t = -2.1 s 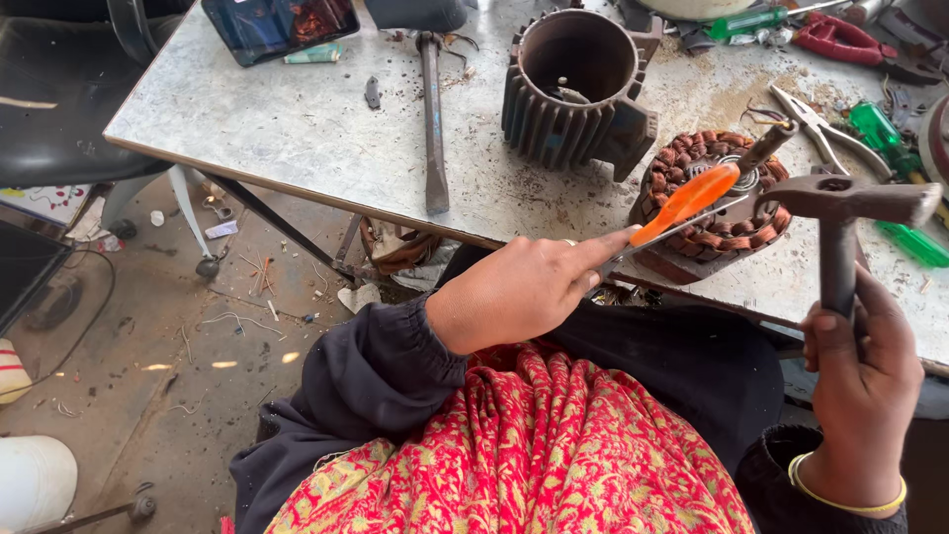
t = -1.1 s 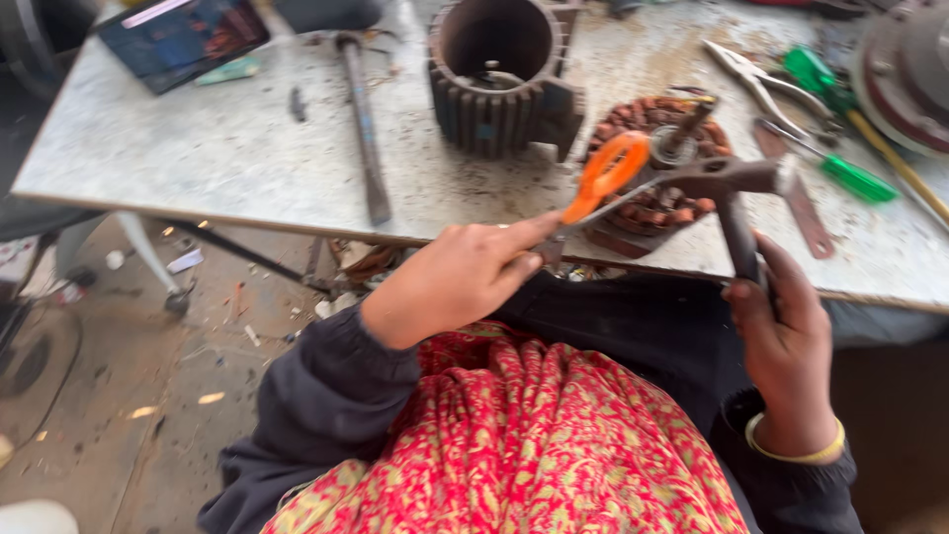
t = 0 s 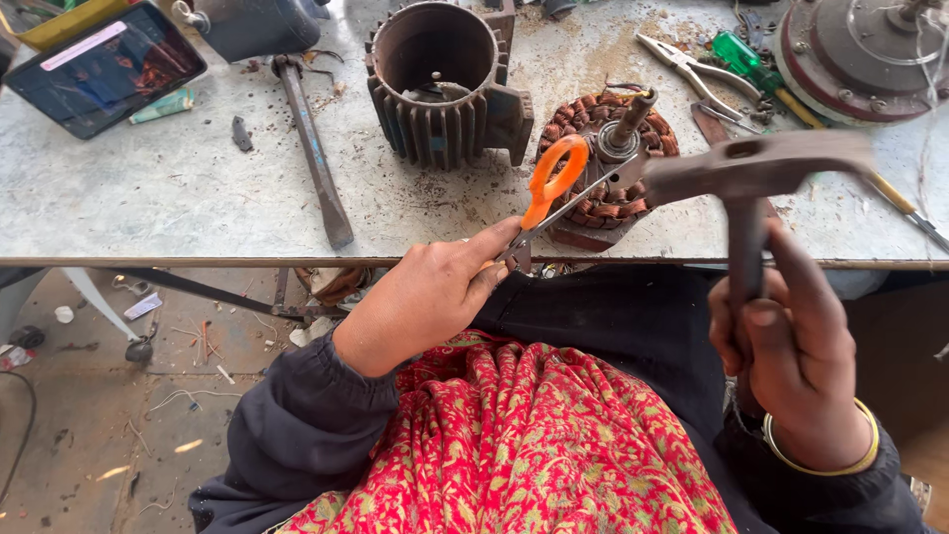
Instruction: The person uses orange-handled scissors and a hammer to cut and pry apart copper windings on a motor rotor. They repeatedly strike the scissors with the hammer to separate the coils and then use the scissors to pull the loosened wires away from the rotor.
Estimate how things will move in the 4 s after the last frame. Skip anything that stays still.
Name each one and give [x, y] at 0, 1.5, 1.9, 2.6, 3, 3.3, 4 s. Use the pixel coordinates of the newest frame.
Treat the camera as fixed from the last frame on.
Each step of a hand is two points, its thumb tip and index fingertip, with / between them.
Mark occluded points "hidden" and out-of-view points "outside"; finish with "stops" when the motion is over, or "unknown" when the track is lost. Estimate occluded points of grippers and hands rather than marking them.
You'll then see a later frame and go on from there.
orange-handled scissors: [528, 231] [530, 235] [528, 233] [526, 246] [528, 248] [526, 243] [534, 252]
claw hammer: [746, 252] [869, 228] [777, 232] [690, 237] [719, 240] [652, 232] [886, 252]
left hand: [497, 268]/[511, 212] [503, 274]/[511, 229] [504, 273]/[512, 227] [503, 281]/[513, 233] [503, 285]/[512, 238] [504, 276]/[512, 229] [510, 285]/[519, 235]
right hand: [749, 309]/[769, 236] [728, 294]/[742, 233] [756, 291]/[773, 247] [712, 305]/[715, 261] [724, 319]/[726, 253] [679, 305]/[675, 247] [663, 293]/[671, 230]

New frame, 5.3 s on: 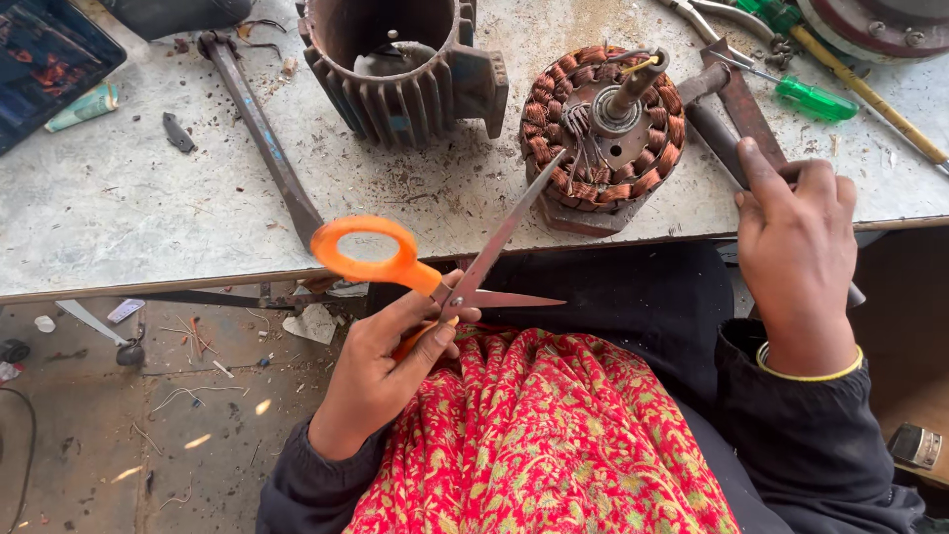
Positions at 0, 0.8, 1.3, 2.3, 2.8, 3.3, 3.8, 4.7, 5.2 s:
orange-handled scissors: [455, 301] [504, 312] [531, 324] [553, 316] [541, 293] [529, 274] [511, 257] [433, 316] [492, 337]
claw hammer: [746, 166] [757, 190] stops
left hand: [446, 329]/[453, 273] [498, 343]/[507, 321] [524, 363]/[531, 322] [550, 363]/[562, 305] [516, 365]/[528, 285] [504, 351]/[514, 273] [486, 322]/[498, 249] [437, 358]/[427, 295] [510, 352]/[496, 323]
right hand: [738, 197]/[745, 147] [641, 312]/[634, 281] [634, 323]/[626, 295] [561, 394]/[552, 369] [664, 232]/[704, 142] [613, 213]/[665, 117] [609, 218]/[663, 119] [604, 344]/[612, 268] [572, 361]/[552, 340]

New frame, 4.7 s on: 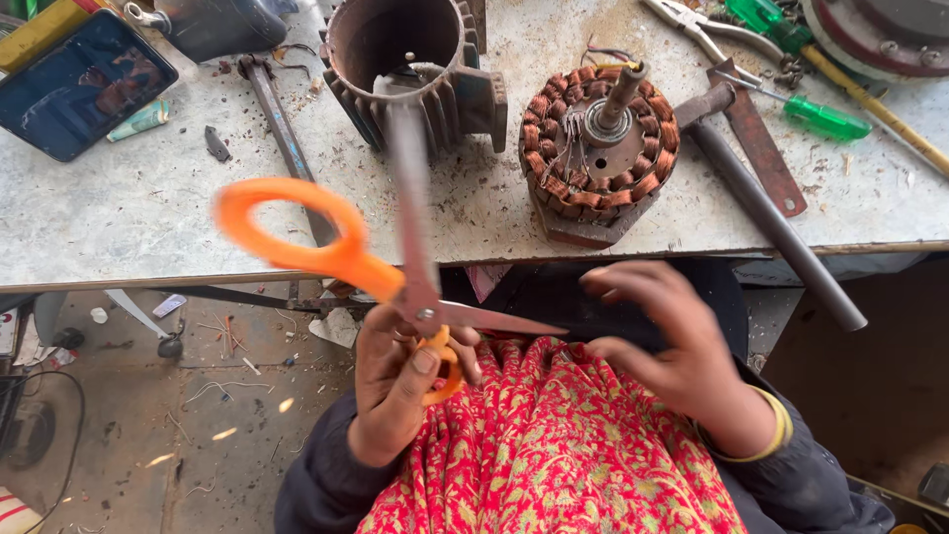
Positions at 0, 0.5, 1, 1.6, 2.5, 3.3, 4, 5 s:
orange-handled scissors: [424, 313] [484, 337] [520, 323] [513, 361] [573, 312] [675, 348] [679, 350] [689, 324]
left hand: [427, 352]/[419, 293] [500, 352]/[485, 322] [518, 360]/[473, 268] [540, 438]/[565, 319] [605, 350]/[593, 266] [560, 239]/[564, 54] [610, 237]/[555, 54] [655, 89]/[640, 76]
right hand: [591, 347]/[599, 273] [562, 363]/[544, 343] [560, 346]/[545, 330] [580, 363]/[565, 343] [600, 378]/[601, 332] [772, 435]/[680, 421] [685, 445]/[684, 417] [701, 416]/[692, 386]

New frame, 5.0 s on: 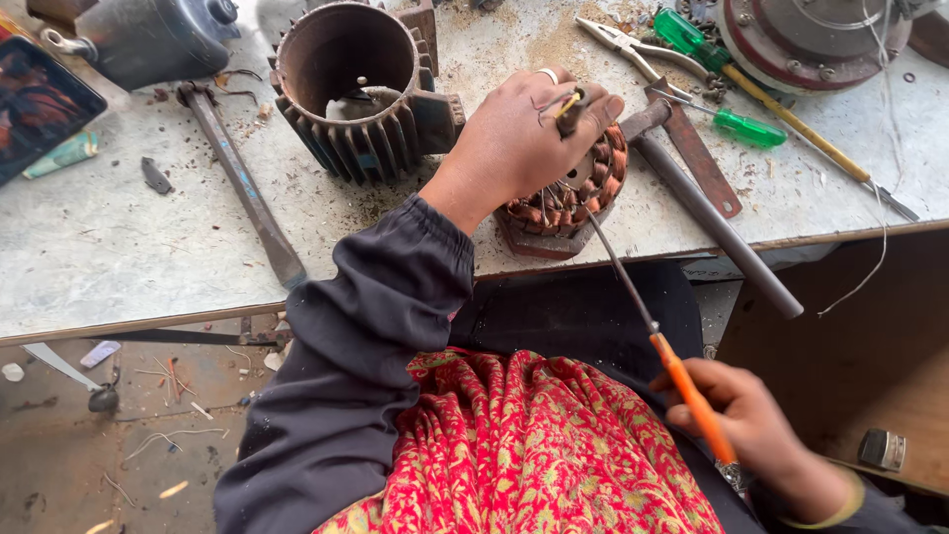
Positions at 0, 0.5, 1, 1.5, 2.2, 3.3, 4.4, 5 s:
orange-handled scissors: [652, 326] [621, 316] [698, 328] [673, 328] [637, 318] [669, 298] [734, 324] [719, 296]
left hand: [606, 110]/[590, 97] [608, 114]/[596, 104] [620, 120]/[588, 109] [605, 105]/[593, 95] [615, 110]/[595, 113] [624, 136]/[572, 125] [613, 139]/[568, 130] [613, 135]/[571, 127]
right hand: [672, 415]/[661, 386] [623, 389]/[623, 359] [816, 384]/[743, 413] [692, 424]/[694, 403] [639, 391]/[640, 365] [683, 381]/[676, 348] [789, 431]/[781, 393] [741, 385]/[778, 334]

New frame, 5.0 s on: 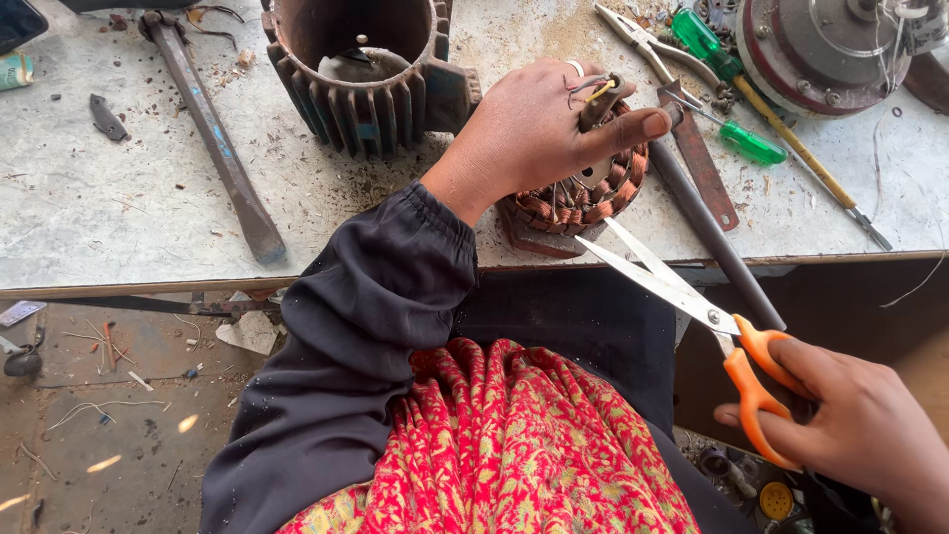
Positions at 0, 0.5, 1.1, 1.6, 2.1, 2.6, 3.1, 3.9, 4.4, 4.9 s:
orange-handled scissors: [713, 316] [692, 310] [684, 304] [694, 305] [691, 300] [709, 308] [712, 317] [716, 321] [712, 334] [694, 349]
left hand: [657, 143]/[598, 126] [659, 140]/[609, 108] [658, 147]/[606, 96] [654, 134]/[596, 107] [660, 127]/[600, 84] [654, 129]/[593, 115] [650, 138]/[593, 118] [652, 129]/[574, 136] [652, 135]/[586, 127] [657, 140]/[579, 132]
right hand: [727, 406]/[765, 358] [691, 372]/[737, 347] [698, 369]/[732, 334] [704, 403]/[750, 347] [719, 374]/[739, 311] [721, 406]/[761, 366] [752, 423]/[760, 385] [741, 430]/[753, 345] [767, 428]/[730, 349] [769, 456]/[704, 378]

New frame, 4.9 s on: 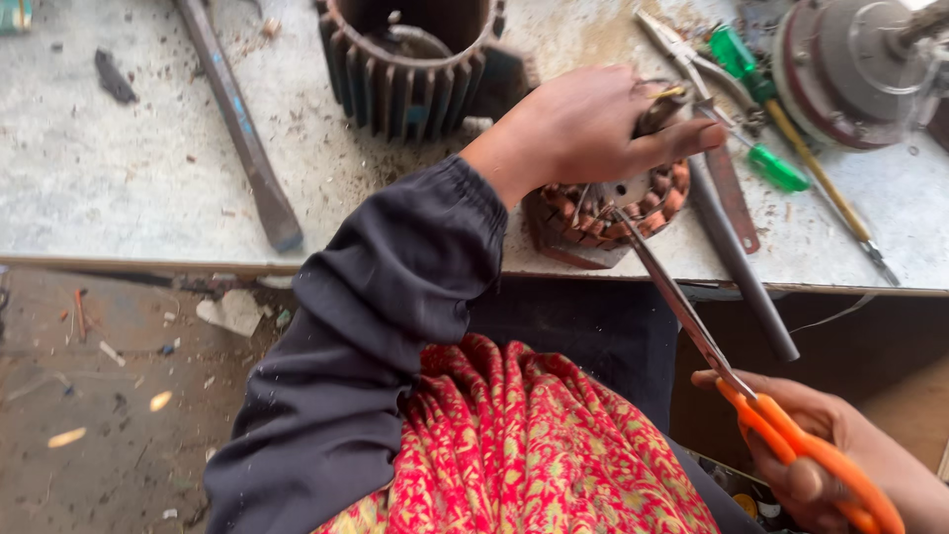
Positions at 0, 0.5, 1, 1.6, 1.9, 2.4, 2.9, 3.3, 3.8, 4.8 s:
orange-handled scissors: [715, 360] [689, 371] [690, 362] [706, 354] [704, 349] [717, 358] [687, 380] [628, 406] [516, 383] [456, 351]
claw hammer: [730, 245] [730, 245] [730, 245] [730, 245] [730, 245] [730, 245] [730, 245] [730, 245] [730, 245] [775, 209]
left hand: [714, 150]/[620, 134] [673, 113]/[670, 91] [696, 110]/[638, 112] [692, 109]/[634, 119] [682, 110]/[611, 138] [675, 108]/[637, 134] [658, 142]/[677, 121] [654, 390]/[646, 210] [489, 520]/[520, 525] [377, 411]/[381, 390]
right hand: [792, 471]/[719, 389] [796, 448]/[662, 432] [779, 419]/[681, 411] [718, 408]/[713, 396] [738, 396]/[714, 404] [776, 426]/[728, 406] [712, 443]/[677, 399] [634, 493]/[596, 416] [498, 486]/[474, 361] [774, 269]/[779, 241]

